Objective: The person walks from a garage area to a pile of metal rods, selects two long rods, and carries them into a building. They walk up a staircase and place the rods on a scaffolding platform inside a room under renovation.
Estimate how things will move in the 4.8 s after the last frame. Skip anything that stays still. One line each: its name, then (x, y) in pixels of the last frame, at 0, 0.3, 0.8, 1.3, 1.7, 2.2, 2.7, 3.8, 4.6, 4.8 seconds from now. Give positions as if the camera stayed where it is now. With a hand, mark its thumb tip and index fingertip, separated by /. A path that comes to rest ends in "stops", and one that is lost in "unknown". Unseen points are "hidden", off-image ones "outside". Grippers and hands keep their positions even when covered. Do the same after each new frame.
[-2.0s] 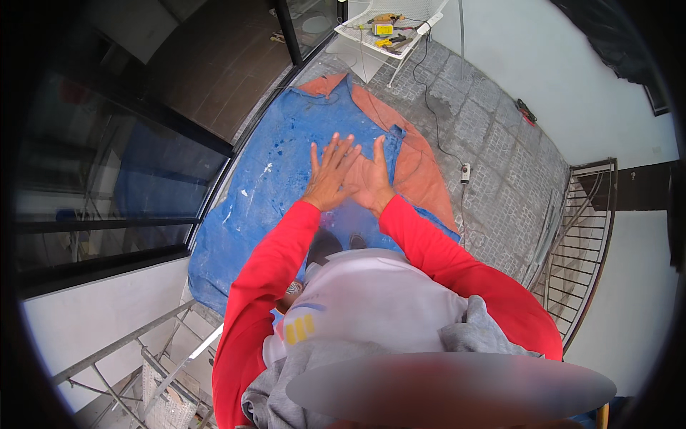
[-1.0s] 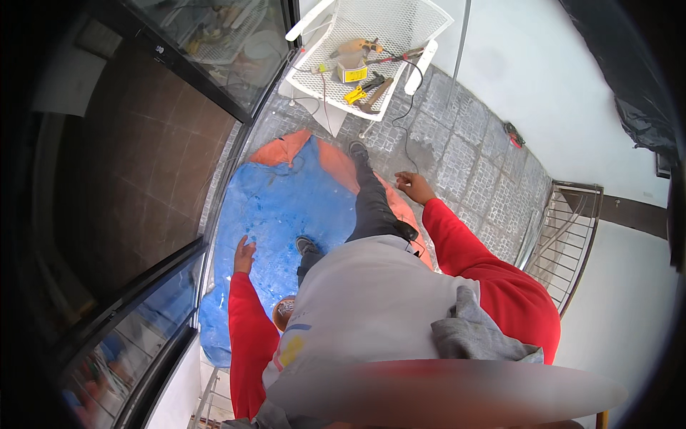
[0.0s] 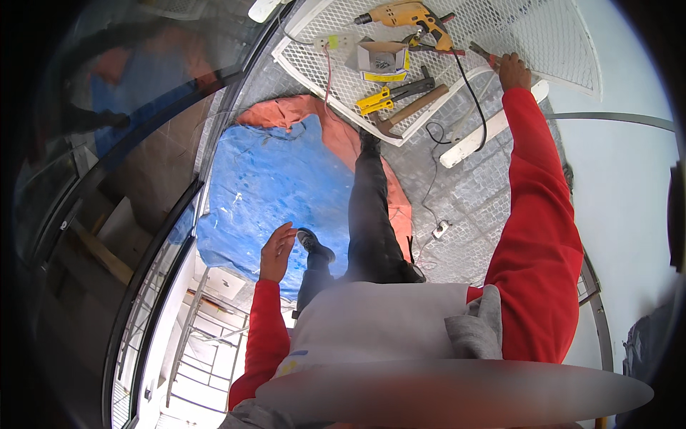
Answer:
tin snips with red-banded handles: (493, 61) (472, 80) (280, 222) (309, 331) (348, 332) (366, 329) (365, 337) (349, 353) (334, 360) (313, 362)
claw hammer with wooden handle: (408, 110) (408, 110) (407, 111) (400, 134) (285, 205) (265, 261) (272, 331) (300, 350) (290, 353) (278, 350)
left hand: (292, 238)/(290, 223) (378, 174)/(354, 135) (297, 218)/(295, 219) (326, 328)/(323, 329) (362, 317)/(363, 317) (373, 315)/(376, 312) (368, 327)/(375, 322) (349, 348)/(354, 345) (336, 356)/(338, 356) (315, 358)/(316, 358)
right hand: (504, 61)/(507, 62) (486, 97)/(483, 85) (404, 123)/(400, 112) (408, 132)/(403, 123) (301, 200)/(291, 186) (275, 257)/(274, 248) (271, 326)/(267, 322) (298, 348)/(295, 345) (292, 351)/(289, 347) (281, 349)/(279, 345)

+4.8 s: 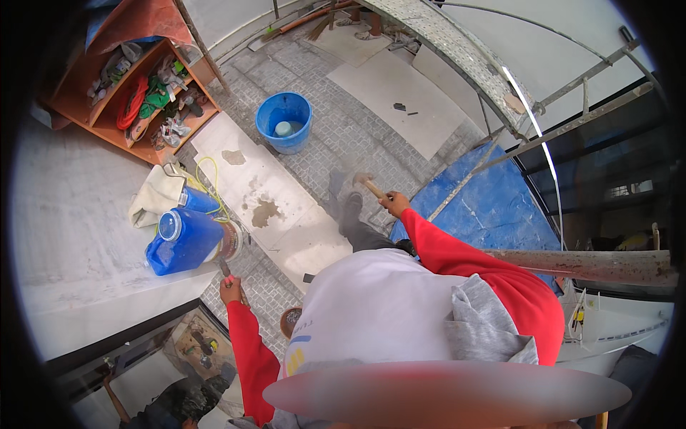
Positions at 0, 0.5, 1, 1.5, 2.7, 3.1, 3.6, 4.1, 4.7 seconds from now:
tin snips with red-banded handles: (228, 277) (330, 98) (430, 35) (438, 35) stops
claw hammer with wooden handle: (374, 189) (426, 122) (476, 74) (482, 69) stops
long silver metal angle strip: (531, 116) (531, 116) (531, 116) (531, 116) (469, 32) (466, 30) (465, 45) (462, 47) (456, 44)
left hand: (237, 278)/(232, 279) (334, 108)/(326, 99) (423, 39)/(426, 35) (435, 38)/(441, 35) (399, 1)/(402, 6) (407, 9)/(415, 7) (441, 30)/(445, 28) (440, 30)/(433, 27) (437, 32)/(434, 28)
right hand: (377, 201)/(382, 198) (424, 136)/(432, 134) (476, 93)/(483, 89) (489, 89)/(497, 84) (489, 65)/(486, 62) (484, 61)/(482, 57) (484, 67)/(492, 62) (492, 73)/(501, 70) (489, 69)/(495, 69)

